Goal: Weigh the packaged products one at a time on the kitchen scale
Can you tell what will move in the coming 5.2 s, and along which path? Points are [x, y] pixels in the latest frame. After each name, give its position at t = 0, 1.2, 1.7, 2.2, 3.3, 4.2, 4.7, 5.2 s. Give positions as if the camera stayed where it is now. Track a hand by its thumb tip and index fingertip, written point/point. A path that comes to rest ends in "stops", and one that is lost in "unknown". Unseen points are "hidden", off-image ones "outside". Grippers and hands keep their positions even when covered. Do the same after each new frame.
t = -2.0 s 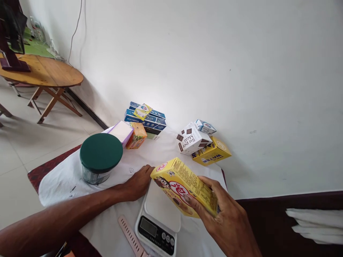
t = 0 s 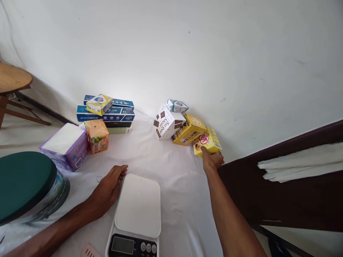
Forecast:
yellow cartoon snack box: [207, 143] [199, 145] stops
green lidded canister: [29, 188] [29, 188] [25, 192] [125, 185] [159, 193] [165, 138] [162, 139] [162, 139]
right hand: [205, 145]/[212, 144] outside/[58, 161] outside/[47, 162] [90, 207]/[134, 170] [133, 214]/[145, 200] [153, 142]/[171, 139] [152, 148]/[175, 139] [82, 114]/[102, 97]

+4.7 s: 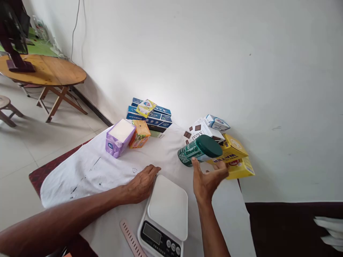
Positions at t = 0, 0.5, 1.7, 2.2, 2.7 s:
small yellow and white soap box: [145, 108] [146, 108] [169, 204] [170, 208] [183, 206]
left hand: [151, 181]/[164, 171] [150, 182]/[162, 173] [149, 179]/[159, 171] [148, 171]/[157, 164] [154, 165]/[163, 159]
right hand: [191, 156]/[215, 155] [138, 113]/[155, 101] [159, 206]/[177, 185] [161, 216]/[190, 195] [186, 210]/[197, 193]

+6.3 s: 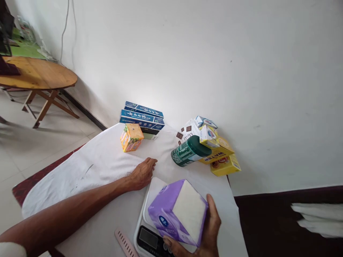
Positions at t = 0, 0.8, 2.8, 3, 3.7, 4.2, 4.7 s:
purple tissue pack: [178, 212] [214, 179] [207, 165] stops
orange soap pack: [132, 137] [132, 137] [167, 178] [176, 204] [176, 207] [188, 212] [233, 191]
right hand: [170, 225]/[208, 197] [206, 180]/[219, 178] [162, 186]/[178, 172] [173, 211]/[188, 198] [172, 225]/[186, 207] [187, 222]/[194, 212] [224, 191]/[237, 205]

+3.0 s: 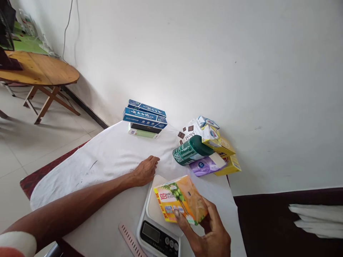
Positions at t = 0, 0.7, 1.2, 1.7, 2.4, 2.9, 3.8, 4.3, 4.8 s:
orange soap pack: [180, 201] [179, 204] [191, 209] [234, 190] [225, 182] stops
blue toothpaste box: [145, 119] [145, 119] [145, 119] [145, 119] [145, 119] [143, 117] [170, 180] [167, 201] [184, 211]
left hand: [152, 168]/[160, 162] [152, 168]/[161, 163] [154, 166]/[163, 162] [154, 166]/[163, 161] [152, 167]/[161, 162] [151, 170]/[161, 162] [155, 162]/[157, 160] [157, 160]/[158, 158] [160, 162]/[158, 158]
right hand: [178, 207]/[192, 196] [176, 220]/[189, 204] [191, 218]/[196, 209] [226, 190]/[237, 203] [211, 180]/[228, 179] [144, 124]/[146, 111] [172, 189]/[179, 175] [172, 215]/[177, 191] [174, 219]/[181, 200]

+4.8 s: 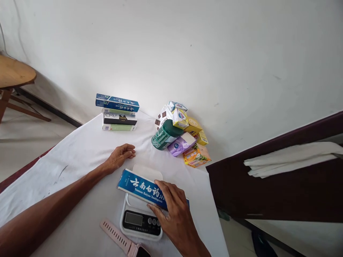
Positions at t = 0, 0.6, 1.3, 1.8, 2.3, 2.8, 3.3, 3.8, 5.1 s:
blue toothpaste box: [151, 191] [202, 206] [207, 229] stops
black and white R&O box: [120, 118] [120, 118] [120, 118] [117, 119] [129, 126] [148, 185] [151, 188] [186, 190] [213, 209]
left hand: [135, 152]/[135, 149] [134, 152]/[135, 149] [132, 160]/[137, 158] [132, 161]/[139, 156] [132, 160]/[139, 154] [130, 157]/[137, 153] [131, 157]/[137, 153] [133, 156]/[137, 153] [131, 159]/[138, 154]
right hand: [153, 201]/[155, 182] [201, 208]/[209, 203] [130, 145]/[130, 136] [116, 126]/[117, 120] [129, 132]/[130, 129] [149, 192]/[150, 184] [156, 196]/[160, 178] [185, 200]/[192, 188] [121, 118]/[118, 107]

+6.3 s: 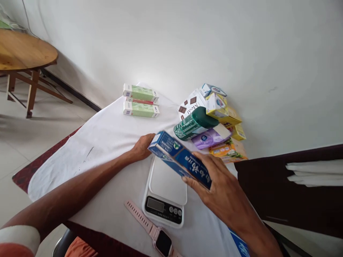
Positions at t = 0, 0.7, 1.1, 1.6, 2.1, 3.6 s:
blue toothpaste box: [182, 161] [181, 181] [180, 181] [202, 192] [292, 221] hidden
right hand: [186, 171]/[189, 152] [188, 185]/[193, 165] [173, 187]/[178, 168] [194, 195]/[206, 179] [286, 226]/[306, 214] [144, 118]/[140, 105]

